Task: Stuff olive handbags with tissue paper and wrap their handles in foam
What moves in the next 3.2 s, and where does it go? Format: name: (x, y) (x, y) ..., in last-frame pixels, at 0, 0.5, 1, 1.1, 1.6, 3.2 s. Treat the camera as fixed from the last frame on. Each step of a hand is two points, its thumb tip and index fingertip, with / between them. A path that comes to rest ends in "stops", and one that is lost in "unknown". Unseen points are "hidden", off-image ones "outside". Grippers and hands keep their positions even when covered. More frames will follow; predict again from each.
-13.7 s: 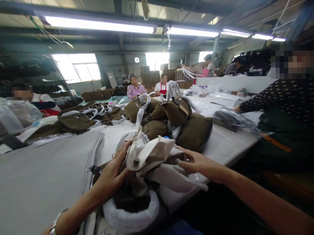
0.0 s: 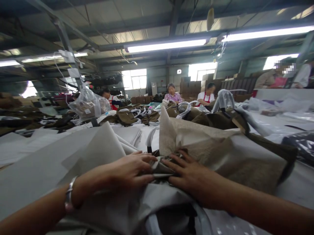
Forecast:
olive handbag with foam-wrapped handles: (174, 221) (172, 220) (171, 210) (170, 212) (171, 210) (167, 217)
large tissue paper sheet: (172, 166) (174, 166) (176, 164) (175, 164) (175, 163) (174, 177)
dark folded shoulder strap: hidden hidden hidden hidden (146, 134) (165, 161)
left hand: (152, 175)/(154, 177) (147, 153)/(143, 154) (150, 159)/(145, 161) (149, 163)/(145, 162) (146, 149)/(149, 143) (158, 188)/(162, 193)
right hand: (178, 190)/(169, 183) (180, 188)/(169, 182) (181, 191)/(169, 180) (182, 192)/(169, 181) (181, 189)/(168, 180) (195, 160)/(190, 161)

